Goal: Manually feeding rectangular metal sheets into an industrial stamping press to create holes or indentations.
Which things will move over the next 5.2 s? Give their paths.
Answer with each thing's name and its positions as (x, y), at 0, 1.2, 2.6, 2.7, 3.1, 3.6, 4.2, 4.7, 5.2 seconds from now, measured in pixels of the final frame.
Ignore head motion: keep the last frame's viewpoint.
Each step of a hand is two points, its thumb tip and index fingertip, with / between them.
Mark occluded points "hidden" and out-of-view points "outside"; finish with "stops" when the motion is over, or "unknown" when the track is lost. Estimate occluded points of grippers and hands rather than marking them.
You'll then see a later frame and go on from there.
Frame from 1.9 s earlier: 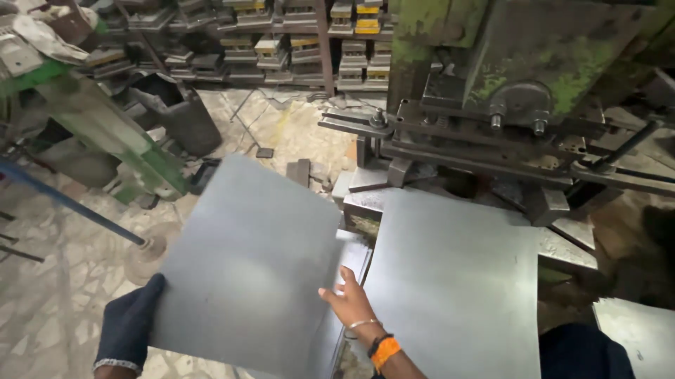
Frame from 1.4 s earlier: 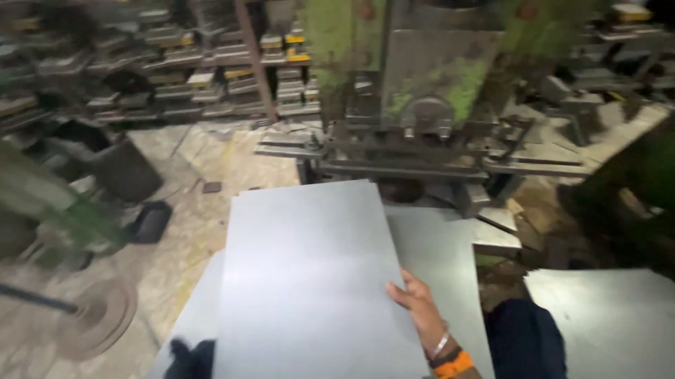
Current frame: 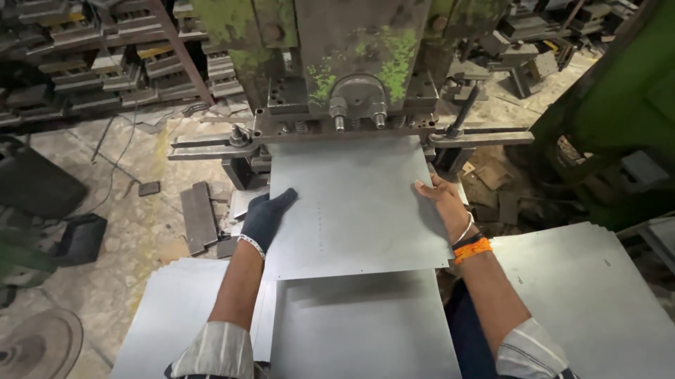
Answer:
rectangular metal sheet: (354, 202) (353, 211) (346, 288) stops
rectangular metal sheet: (190, 321) (190, 321) (203, 339) (193, 344) (150, 335) (346, 256) (348, 208) (342, 212) (343, 219)
left hand: (298, 192)/(286, 195) (292, 199)/(284, 194) (132, 344)/(110, 378) (119, 349)/outside (36, 326)/(46, 353) (267, 285)/(273, 259) (288, 202)/(276, 199) (277, 203)/(271, 199) (281, 206)/(272, 200)
right hand: (417, 186)/(418, 179) (416, 191)/(421, 171) (223, 324)/(213, 308) (222, 321)/(213, 307) (227, 324)/(227, 300) (416, 239)/(412, 217) (412, 183)/(417, 173) (398, 188)/(400, 182) (403, 192)/(408, 175)

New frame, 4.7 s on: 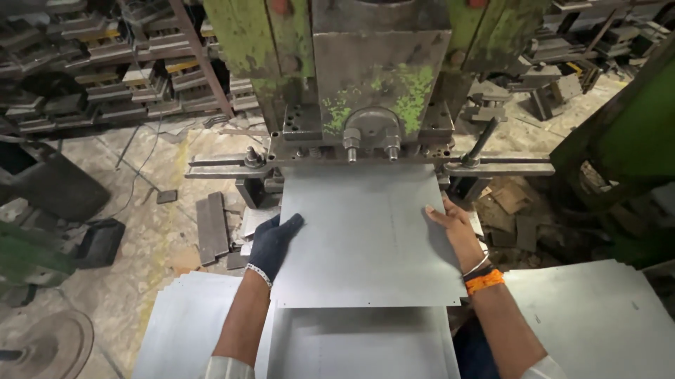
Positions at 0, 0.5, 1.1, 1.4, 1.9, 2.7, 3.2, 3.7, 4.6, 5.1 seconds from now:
rectangular metal sheet: (365, 230) (365, 238) (355, 330) (350, 327) (350, 327) (350, 327) (350, 327) (350, 327) hidden hidden
rectangular metal sheet: (200, 328) (200, 328) (200, 328) (200, 328) outside (373, 268) (370, 226) (374, 233) (362, 326) (355, 329)
left hand: (298, 218)/(292, 214) (302, 222)/(293, 215) (260, 327)/(246, 304) (204, 322)/(180, 312) (95, 375)/outside (303, 285)/(305, 271) (312, 208)/(302, 206) (311, 208)/(302, 208) (291, 328)/(284, 298) (212, 328)/(189, 317)
right hand: (425, 207)/(427, 200) (431, 211)/(435, 193) (440, 323)/(449, 295) (291, 323)/(286, 305) (216, 371)/(206, 359) (449, 257)/(451, 271) (426, 200)/(432, 195) (427, 202)/(432, 195) (434, 325)/(442, 297) (245, 348)/(233, 332)

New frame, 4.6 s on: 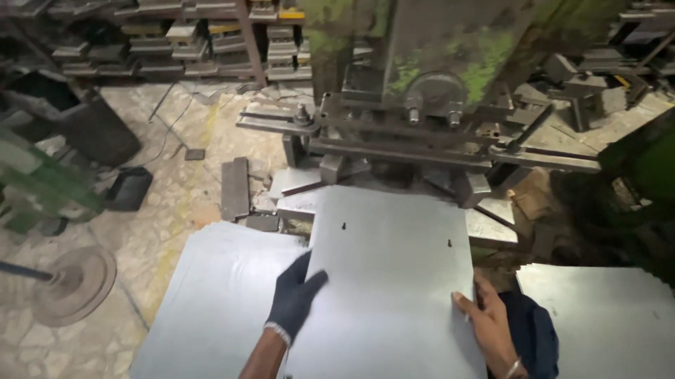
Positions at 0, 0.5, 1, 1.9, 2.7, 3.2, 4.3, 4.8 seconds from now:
rectangular metal sheet: (224, 305) (224, 305) (224, 305) (224, 305) (224, 305) (195, 338) (181, 323) (378, 273)
left hand: (323, 280)/(316, 254) (240, 275)/(221, 261) (180, 293)/(158, 292) (198, 293)/(151, 299) (204, 326)/(167, 324) (209, 327)/(172, 321) (156, 326)/(163, 322) (301, 287)/(305, 258)
right hand: (456, 298)/(465, 276) (276, 292)/(266, 277) (258, 308)/(253, 298) (255, 322)/(264, 296) (256, 368)/(300, 349) outside (241, 343)/(244, 314) (463, 254)/(452, 237)

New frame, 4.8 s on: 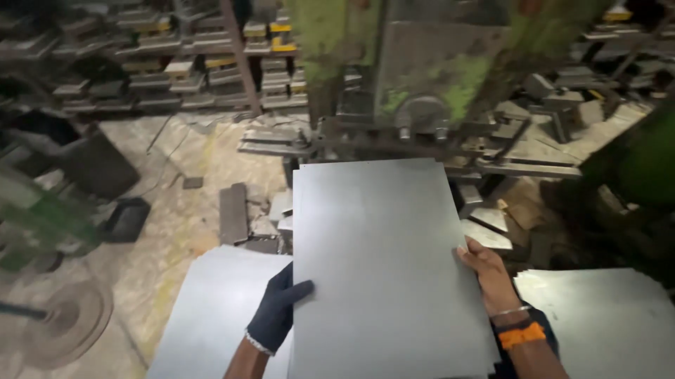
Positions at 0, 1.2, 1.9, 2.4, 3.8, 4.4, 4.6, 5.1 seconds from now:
rectangular metal sheet: (382, 268) (395, 210) (393, 216) (385, 306) stops
rectangular metal sheet: (219, 316) (219, 316) (219, 316) (219, 316) (361, 264) (394, 214) (397, 212) (392, 221)
left hand: (309, 288)/(311, 264) (340, 187)/(332, 188) (343, 194)/(330, 186) (286, 266)/(280, 244) (276, 254)/(283, 250) (347, 194)/(337, 194) (345, 191)/(337, 191) (340, 190)/(332, 191)
right hand: (460, 253)/(449, 239) (453, 187)/(452, 187) (453, 196)/(452, 180) (437, 273)/(441, 248) (432, 258)/(433, 271) (449, 195)/(450, 191) (446, 193)/(449, 187) (443, 195)/(445, 193)

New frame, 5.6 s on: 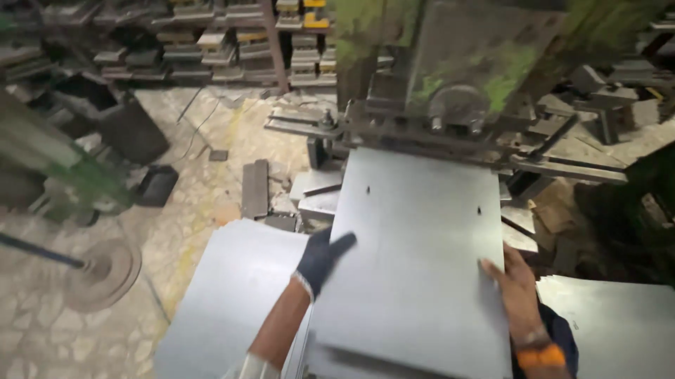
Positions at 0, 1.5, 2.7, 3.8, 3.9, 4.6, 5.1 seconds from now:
rectangular metal sheet: (417, 258) (414, 293) (414, 293) (414, 293) (414, 293) hidden hidden
rectangular metal sheet: (237, 300) (247, 267) (431, 204) (428, 204) (427, 213) (404, 307) (404, 307)
rectangular metal sheet: hidden hidden (253, 277) (253, 277) (253, 277) (253, 277) (247, 312)
left hand: (351, 240)/(348, 234) (188, 233)/(184, 240) (378, 183)/(368, 184) (377, 176)/(363, 172) (379, 188)/(362, 174) (292, 238)/(288, 231) (203, 268)/(177, 288)
right hand: (482, 266)/(490, 242) (299, 255)/(307, 242) (492, 189)/(496, 183) (491, 189)/(495, 178) (493, 202)/(496, 188) (389, 260)/(391, 233) (275, 285)/(266, 271)

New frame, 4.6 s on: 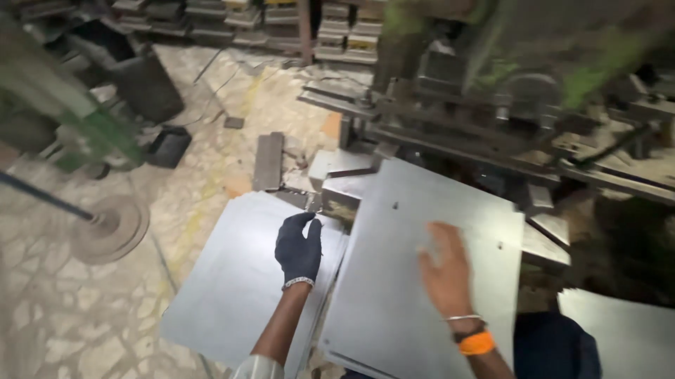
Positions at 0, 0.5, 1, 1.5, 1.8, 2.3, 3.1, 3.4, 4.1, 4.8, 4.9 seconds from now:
rectangular metal sheet: (251, 284) (259, 295) (272, 253) (460, 238) (465, 197) (464, 203) (451, 206) (456, 213) (423, 275) stops
rectangular metal sheet: hidden hidden hidden (269, 248) (269, 248) (269, 248) (269, 248) (269, 248) (269, 248) (230, 286) (228, 278)
left hand: (316, 225)/(312, 217) (216, 247)/(188, 265) (196, 208)/(198, 225) (395, 224)/(387, 207) (409, 168)/(396, 162) (405, 162)/(390, 159) (397, 160)/(386, 156) (406, 178)/(388, 159) (331, 242)/(327, 230) (182, 272)/(166, 283) (163, 258)/(157, 269)
right hand: (424, 258)/(428, 230) (297, 274)/(288, 259) (326, 258)/(337, 233) (532, 238)/(538, 230) (541, 193)/(544, 185) (534, 188)/(537, 190) (519, 179)/(520, 176) (518, 210)/(520, 198) (452, 283)/(452, 262) (351, 277)/(343, 265) (339, 278)/(330, 266)

